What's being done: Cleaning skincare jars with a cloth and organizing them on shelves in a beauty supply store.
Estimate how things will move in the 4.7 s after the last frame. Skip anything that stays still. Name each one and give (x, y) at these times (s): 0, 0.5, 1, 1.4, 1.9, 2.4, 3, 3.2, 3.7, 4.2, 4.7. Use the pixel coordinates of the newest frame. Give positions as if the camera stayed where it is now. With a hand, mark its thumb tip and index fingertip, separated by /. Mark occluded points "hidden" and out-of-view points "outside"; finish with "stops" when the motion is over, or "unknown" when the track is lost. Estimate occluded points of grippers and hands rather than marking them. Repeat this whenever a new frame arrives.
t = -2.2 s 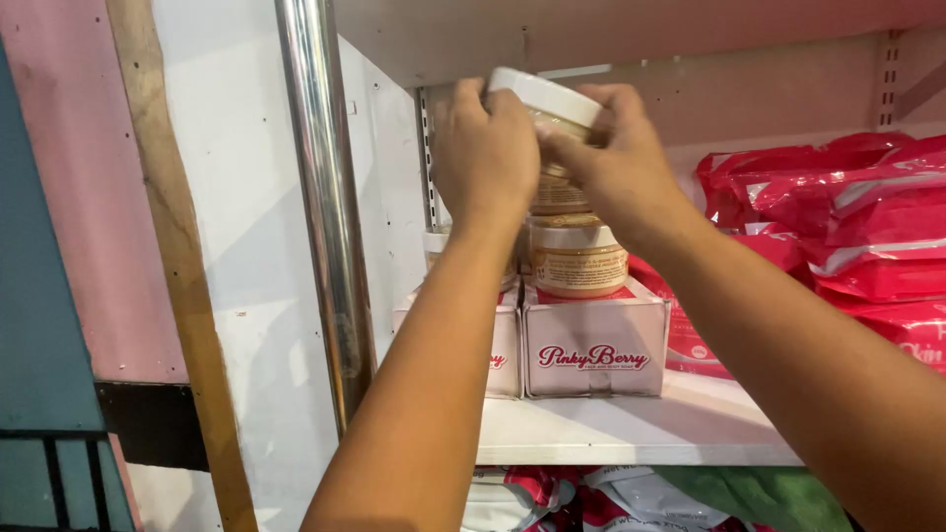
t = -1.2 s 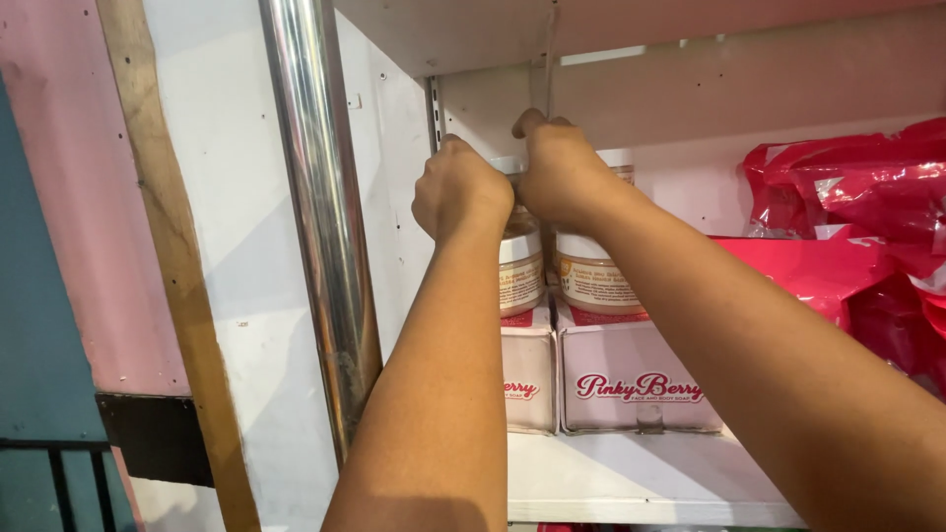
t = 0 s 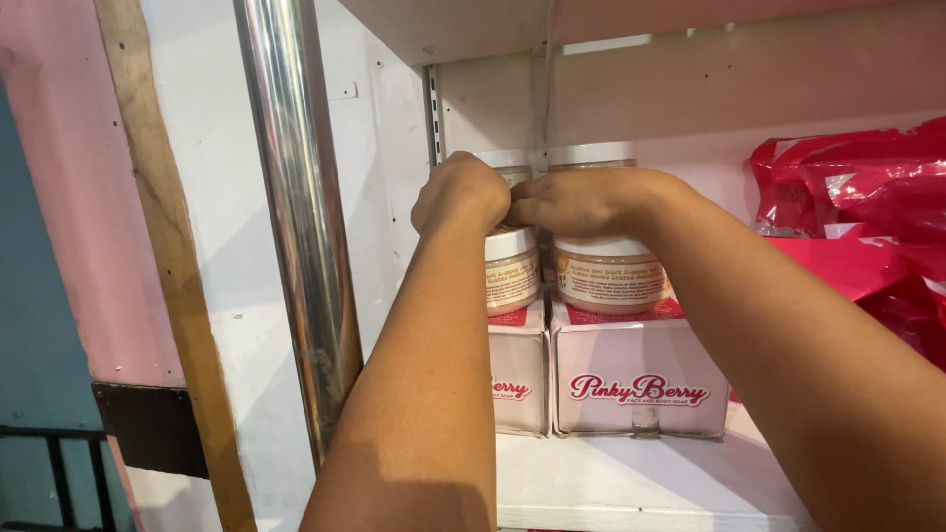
beige skincare jar with white lid: (503, 173) (474, 167) (474, 167) (474, 167) (474, 167) (474, 167) (474, 167) (474, 167) (474, 167) hidden hidden
left hand: (488, 198)/(474, 191) (473, 146)/(469, 146) (544, 170)/(534, 181) (569, 183)/(533, 119) (612, 244)/(563, 146) (708, 369)/(647, 238) (716, 400)/(629, 277) (720, 426)/(623, 297) (707, 513)/(623, 383) outside outside
right hand: (514, 208)/(505, 207) (544, 162)/(540, 162) (594, 181)/(598, 181) (628, 203)/(648, 135) (692, 286)/(736, 171) (727, 402)/(770, 276) (711, 444)/(762, 302) (703, 440)/(764, 316) outside/(796, 431) outside outside

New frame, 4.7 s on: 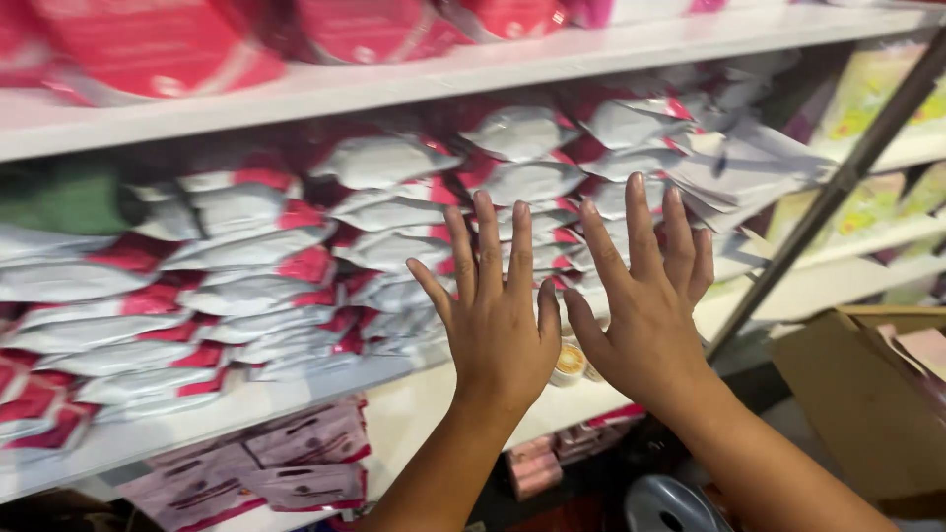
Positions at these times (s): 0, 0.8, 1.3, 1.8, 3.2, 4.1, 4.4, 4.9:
beige skincare jar with white lid: (633, 353) (633, 353) (633, 353) (633, 353) (642, 361) (525, 341) (436, 350) (340, 334)
left hand: (547, 292)/(520, 206) (627, 353)/(620, 304) (600, 354)/(602, 306) (609, 355)/(605, 298) (608, 345)/(618, 305) (450, 375)/(461, 314) (314, 399)/(323, 343) (146, 431)/(162, 364)
right hand: (569, 299)/(584, 209) (631, 357)/(649, 306) (622, 364)/(640, 320) (617, 355)/(639, 316) (618, 361)/(660, 320) (466, 391)/(496, 319) (325, 426)/(344, 361) (167, 464)/(185, 377)

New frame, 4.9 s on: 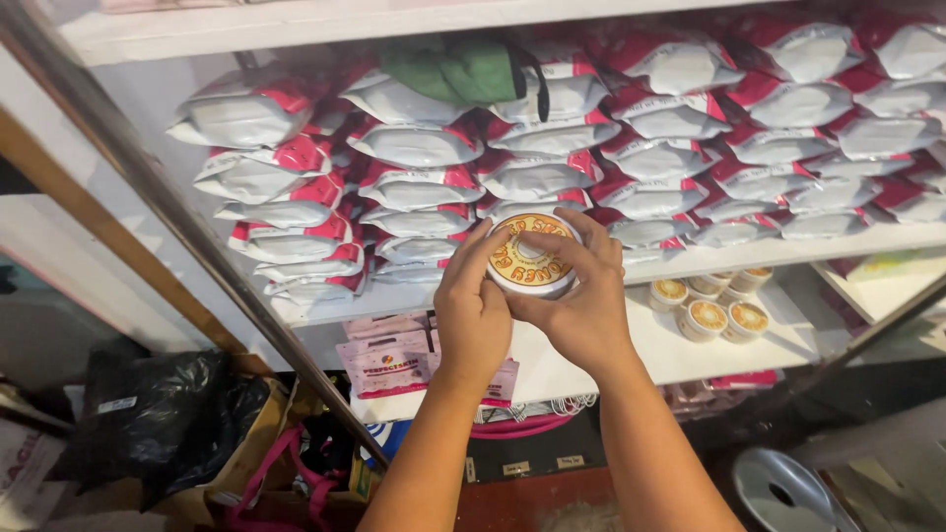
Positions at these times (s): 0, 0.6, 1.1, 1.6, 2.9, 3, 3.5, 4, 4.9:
beige skincare jar with white lid: (534, 256) (547, 199) (477, 167) (372, 147) (364, 163) (369, 161) (397, 173) (424, 184) (382, 119)
green cloth with black trim: (458, 69) (458, 69) (458, 69) (479, 90) (437, 170) (428, 185) (402, 203) (522, 143) (445, 154)
left hand: (481, 280)/(503, 229) (556, 264)/(489, 151) (527, 215)/(404, 121) (421, 189)/(308, 95) (450, 218)/(339, 113) (453, 229)/(355, 123) (485, 276)/(438, 169) (462, 232)/(409, 131) (385, 127)/(436, 103)
right hand: (504, 303)/(527, 238) (520, 242)/(545, 159) (493, 181)/(509, 107) (478, 97)/(543, 47) (395, 260)/(474, 115) (400, 257)/(450, 144) (400, 276)/(408, 138) (521, 161)/(525, 103) (404, 229)/(430, 157)

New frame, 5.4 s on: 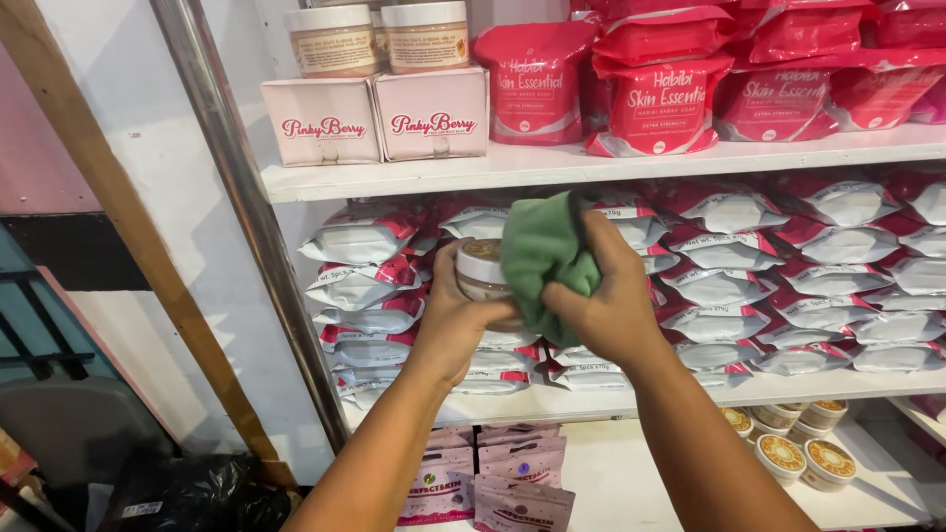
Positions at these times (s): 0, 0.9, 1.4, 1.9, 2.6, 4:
beige skincare jar with white lid: (485, 276) (484, 245) (513, 260) (484, 293) (493, 254) (471, 268)
green cloth with black trim: (548, 263) (550, 278) (594, 263) (537, 290) (560, 299) (520, 226)
left hand: (519, 302)/(477, 239) (495, 252)/(457, 221) (503, 291)/(489, 232) (544, 343)/(484, 261) (506, 272)/(451, 242) (484, 279)/(430, 241)
right hand: (550, 288)/(561, 211) (514, 315)/(556, 260) (588, 274)/(591, 233) (543, 310)/(537, 242) (529, 313)/(554, 270) (519, 207)/(539, 172)

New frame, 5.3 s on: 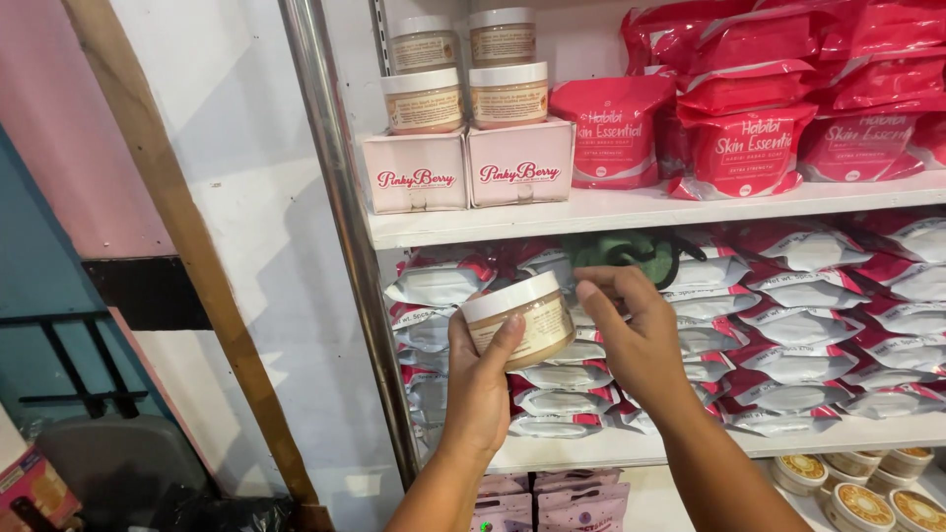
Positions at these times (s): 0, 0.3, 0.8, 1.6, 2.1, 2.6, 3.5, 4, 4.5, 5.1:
beige skincare jar with white lid: (519, 322) (494, 314) (506, 300) (538, 176) (533, 34) (524, 51) stops
left hand: (510, 318)/(491, 295) (446, 302)/(454, 274) (430, 313)/(452, 266) (550, 220)/(486, 138) (516, 46)/(476, 26) (508, 64)/(475, 47) (511, 74)/(481, 63) (515, 75)/(472, 34) (520, 80)/(471, 34) (519, 78)/(477, 46)
right hand: (585, 291)/(579, 279) (515, 343)/(532, 273) (516, 316)/(549, 265) (576, 195)/(579, 144) (542, 38)/(559, 16) (526, 60)/(546, 31) (532, 111)/(548, 61) (534, 102)/(555, 63) (545, 77)/(556, 38) (536, 80)/(555, 38)

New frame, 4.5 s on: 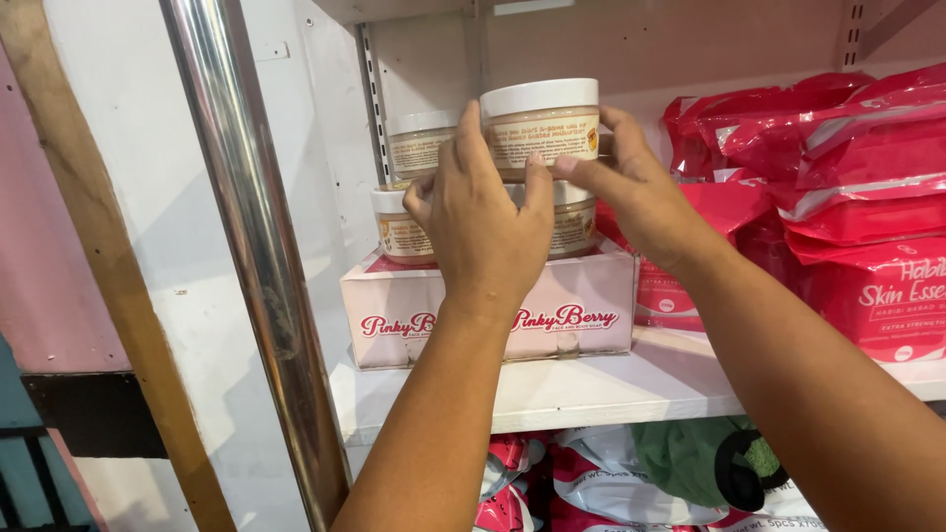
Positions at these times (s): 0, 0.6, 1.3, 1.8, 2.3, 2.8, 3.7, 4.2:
left hand: (536, 164)/(469, 105) (534, 162)/(478, 119) (539, 149)/(510, 58) (580, 187)/(555, 94) (557, 295)/(527, 198) (549, 461)/(514, 376) outside outside
right hand: (570, 160)/(584, 110) (558, 164)/(583, 110) (557, 151)/(623, 63) (593, 185)/(640, 95) (577, 318)/(610, 214) (568, 477)/(603, 378) outside outside

